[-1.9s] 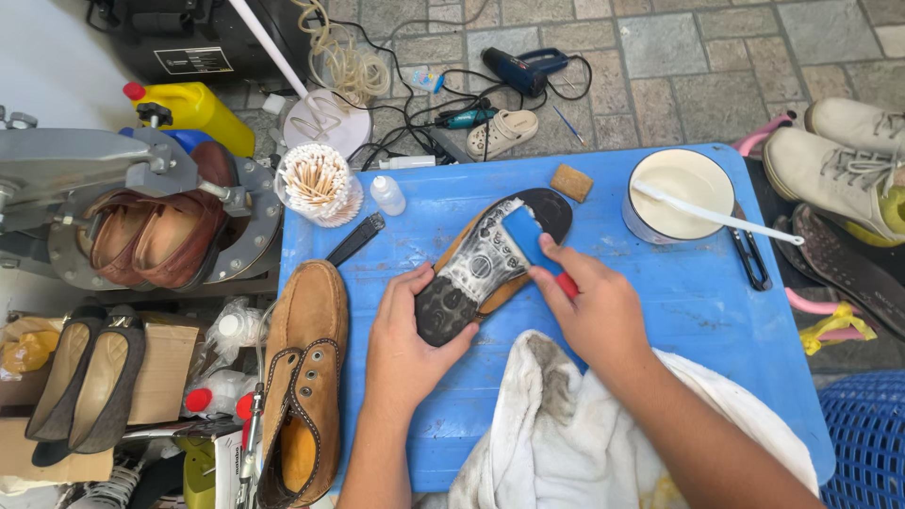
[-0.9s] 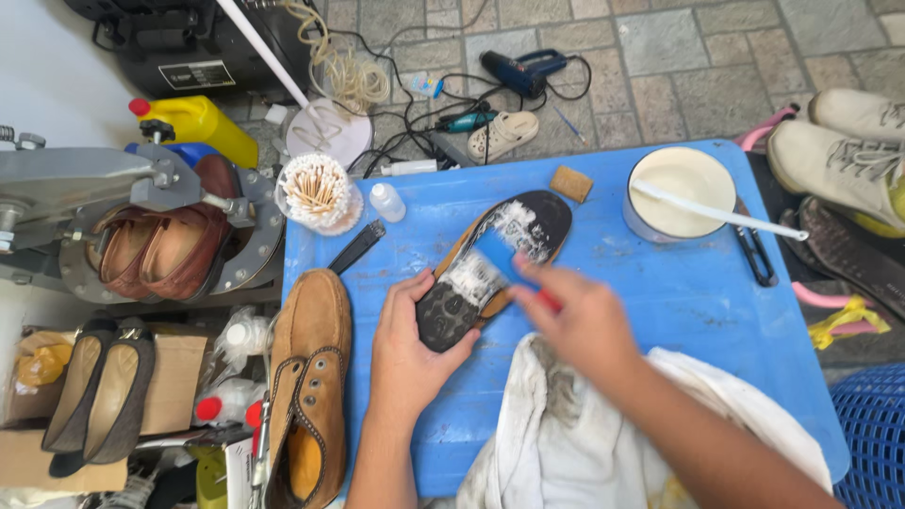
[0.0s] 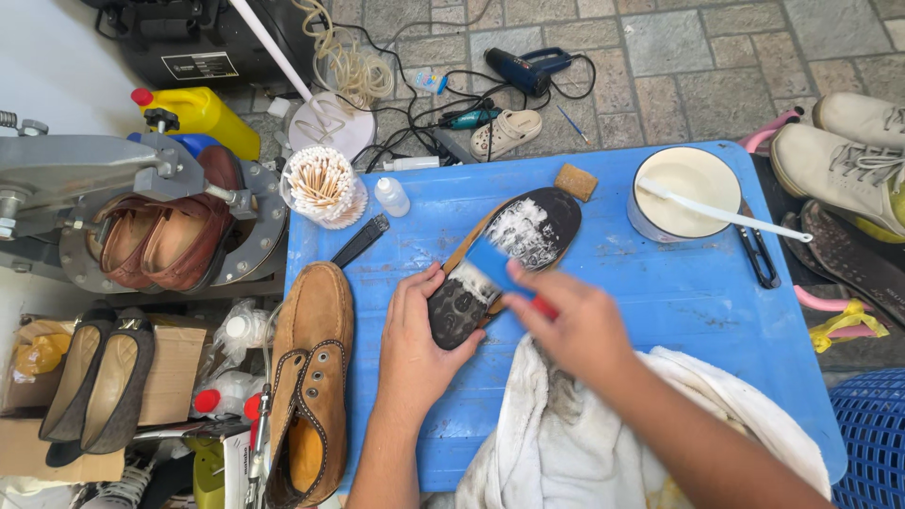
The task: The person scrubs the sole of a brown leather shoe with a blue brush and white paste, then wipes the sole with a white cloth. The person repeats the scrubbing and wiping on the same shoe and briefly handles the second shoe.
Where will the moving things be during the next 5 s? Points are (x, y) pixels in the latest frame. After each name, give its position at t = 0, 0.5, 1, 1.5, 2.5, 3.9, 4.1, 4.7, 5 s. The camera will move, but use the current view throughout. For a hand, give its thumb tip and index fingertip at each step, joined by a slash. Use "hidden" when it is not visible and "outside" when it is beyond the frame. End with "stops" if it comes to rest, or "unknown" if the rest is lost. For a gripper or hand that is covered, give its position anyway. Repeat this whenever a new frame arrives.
blue brush with red handle: (505, 276) (540, 236) (505, 273) (539, 239) (534, 244) (509, 271) (497, 289) stops
right hand: (509, 305)/(513, 270) (537, 263)/(546, 232) (510, 305)/(514, 271) (536, 268)/(547, 240) (530, 276)/(540, 242) (517, 302)/(520, 265) (503, 322)/(506, 284) (507, 312)/(511, 274) (502, 328)/(503, 285)

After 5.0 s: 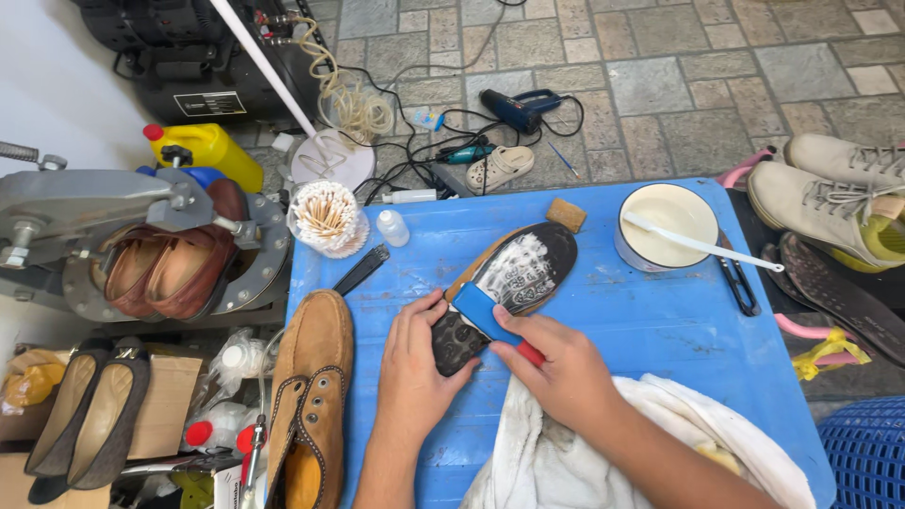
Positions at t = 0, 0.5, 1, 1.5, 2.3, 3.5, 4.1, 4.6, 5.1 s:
blue brush with red handle: (491, 320) (535, 271) (496, 317) (537, 273) (527, 288) (558, 274) (582, 264) (581, 265) (492, 309)
left hand: (475, 363)/(442, 305) (476, 360)/(438, 307) (477, 353)/(438, 294) (479, 352)/(439, 292) (477, 353)/(439, 300) (461, 364)/(428, 311) stops
right hand: (497, 354)/(498, 312) (534, 295)/(544, 266) (502, 348)/(506, 311) (537, 302)/(546, 269) (529, 321)/(535, 287) (554, 301)/(564, 272) (579, 279)/(591, 258) (575, 283)/(587, 261) (501, 348)/(501, 306)

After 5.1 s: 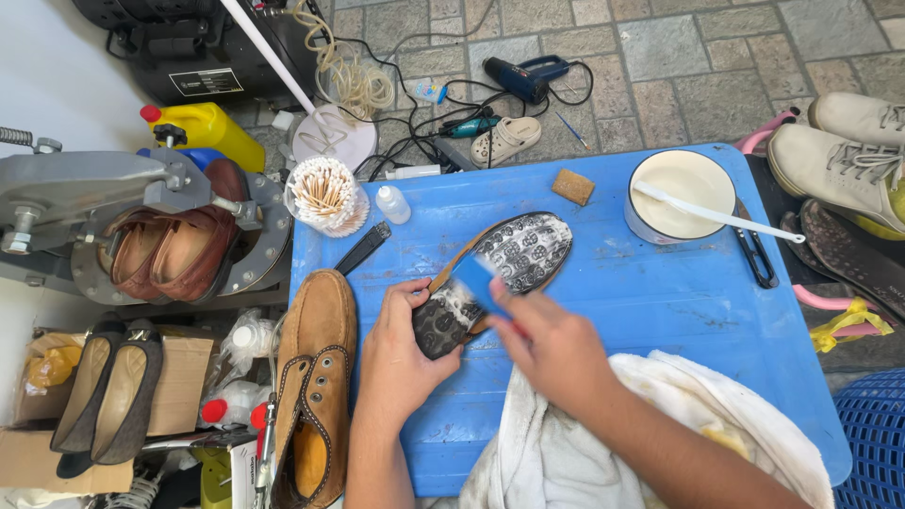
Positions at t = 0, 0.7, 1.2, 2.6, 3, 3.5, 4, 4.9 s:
blue brush with red handle: (485, 291) (548, 248) (563, 244) (549, 256) (535, 257) (559, 239) (496, 283) (512, 269)
right hand: (496, 330)/(494, 287) (543, 273)/(555, 240) (562, 265)/(571, 242) (546, 278)/(557, 249) (537, 290)/(546, 262) (557, 264)/(569, 239) (499, 316)/(501, 277) (517, 301)/(522, 266)

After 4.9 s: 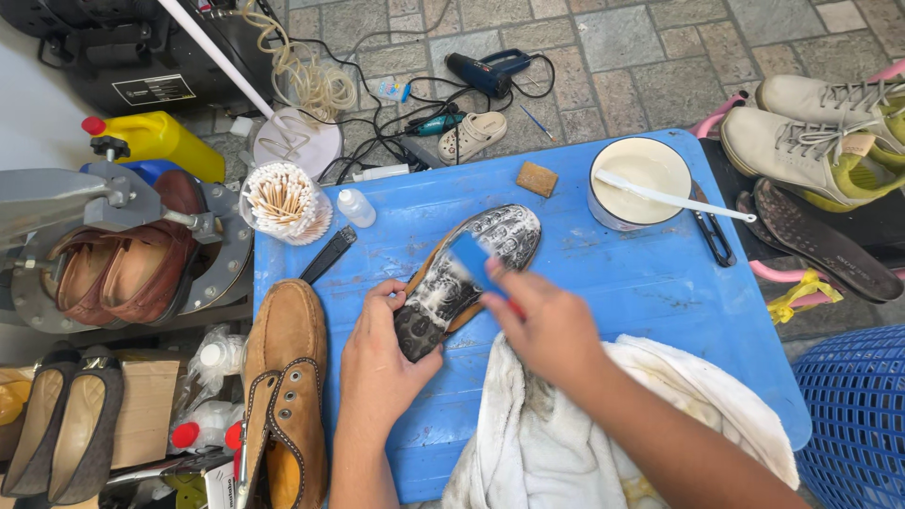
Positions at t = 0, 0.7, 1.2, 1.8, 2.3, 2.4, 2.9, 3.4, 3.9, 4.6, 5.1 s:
blue brush with red handle: (481, 269) (555, 227) (511, 254) (473, 276) (464, 294) (504, 260) (449, 300) (493, 251) (450, 301) (471, 273) (537, 228)
left hand: (437, 346)/(399, 302) (437, 349)/(398, 297) (434, 348)/(393, 296) (436, 342)/(398, 287) (434, 341)/(397, 284) (434, 340)/(397, 286) (437, 340)/(398, 282) (438, 339)/(400, 289) stops
right hand: (487, 301)/(490, 265) (547, 243)/(559, 220) (512, 282)/(519, 254) (479, 311)/(480, 271) (475, 331)/(472, 290) (504, 289)/(510, 254) (457, 339)/(456, 294) (496, 282)/(501, 248) (463, 337)/(459, 296) (476, 301)/(477, 267) (530, 249)/(542, 221)

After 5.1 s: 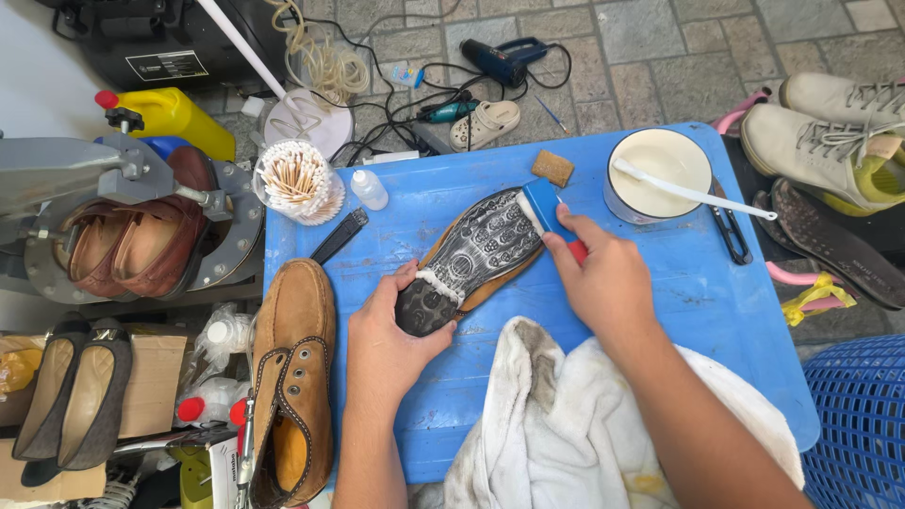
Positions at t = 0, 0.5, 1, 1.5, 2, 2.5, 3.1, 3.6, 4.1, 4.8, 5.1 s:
brown leather shoe with black sole: (474, 259) (477, 263) (474, 275) (474, 302) (484, 269) (483, 267) (480, 260) (430, 321) (452, 304) (460, 300) (459, 299)
blue brush with red handle: (553, 218) (575, 219) (632, 272) (642, 277) stops
stained white cloth: (594, 421) (594, 421) (594, 421) (609, 434) (583, 390) (583, 382) (584, 370) (580, 391) (586, 396) (593, 415) (588, 415)
left hand: (452, 324)/(415, 277) (450, 326)/(414, 276) (446, 341)/(409, 279) (444, 368)/(409, 305) (425, 359)/(405, 312) (427, 359)/(399, 307) (429, 358)/(399, 306) (441, 372)/(401, 311) stops
right hand: (546, 237)/(559, 211) (570, 238)/(584, 211) (627, 302)/(640, 250) (495, 392)/(514, 381) (419, 357)/(406, 317) (447, 366)/(413, 325) (441, 375)/(418, 312) (484, 288)/(486, 234) (525, 278)/(526, 243) (509, 323)/(493, 298) (522, 311)/(524, 288)

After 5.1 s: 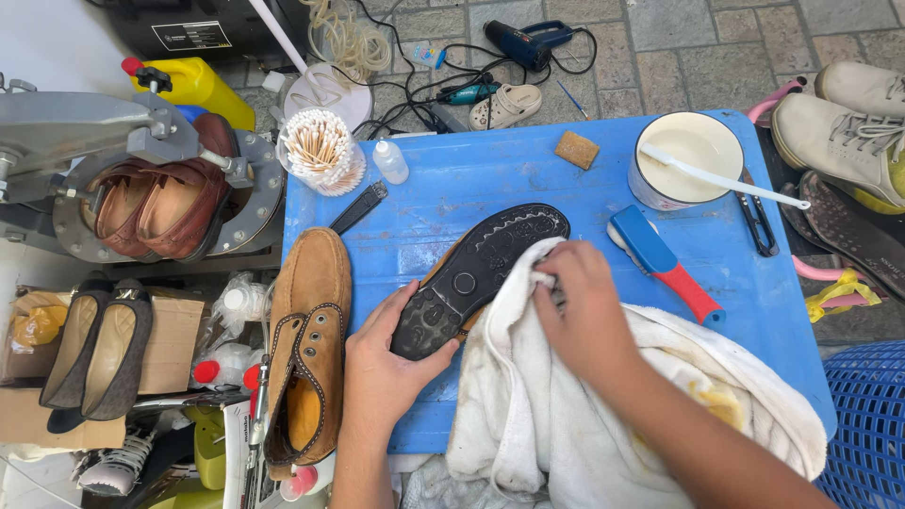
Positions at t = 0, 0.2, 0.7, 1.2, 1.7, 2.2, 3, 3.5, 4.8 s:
brown leather shoe with black sole: (474, 276) (473, 259) (493, 259) (484, 262) (471, 283) (473, 284) (479, 285) stops
stained white cloth: (597, 399) (610, 380) (603, 375) (609, 374) (592, 392) (591, 393) (602, 387) (602, 384) (613, 391)
left hand: (453, 344)/(412, 281) (454, 342)/(414, 281) (453, 350)/(416, 287) (457, 349)/(419, 286) (455, 348)/(419, 281) (454, 356)/(426, 278) (455, 357)/(430, 279) (453, 361)/(429, 281) (492, 330)/(461, 241)
right hand: (536, 290)/(540, 267) (480, 323)/(477, 294) (446, 296)/(442, 270) (450, 318)/(449, 298) (487, 286)/(490, 264) (489, 283)/(485, 262) (510, 252)/(510, 238) (534, 232)/(531, 223) (500, 266)/(500, 252)

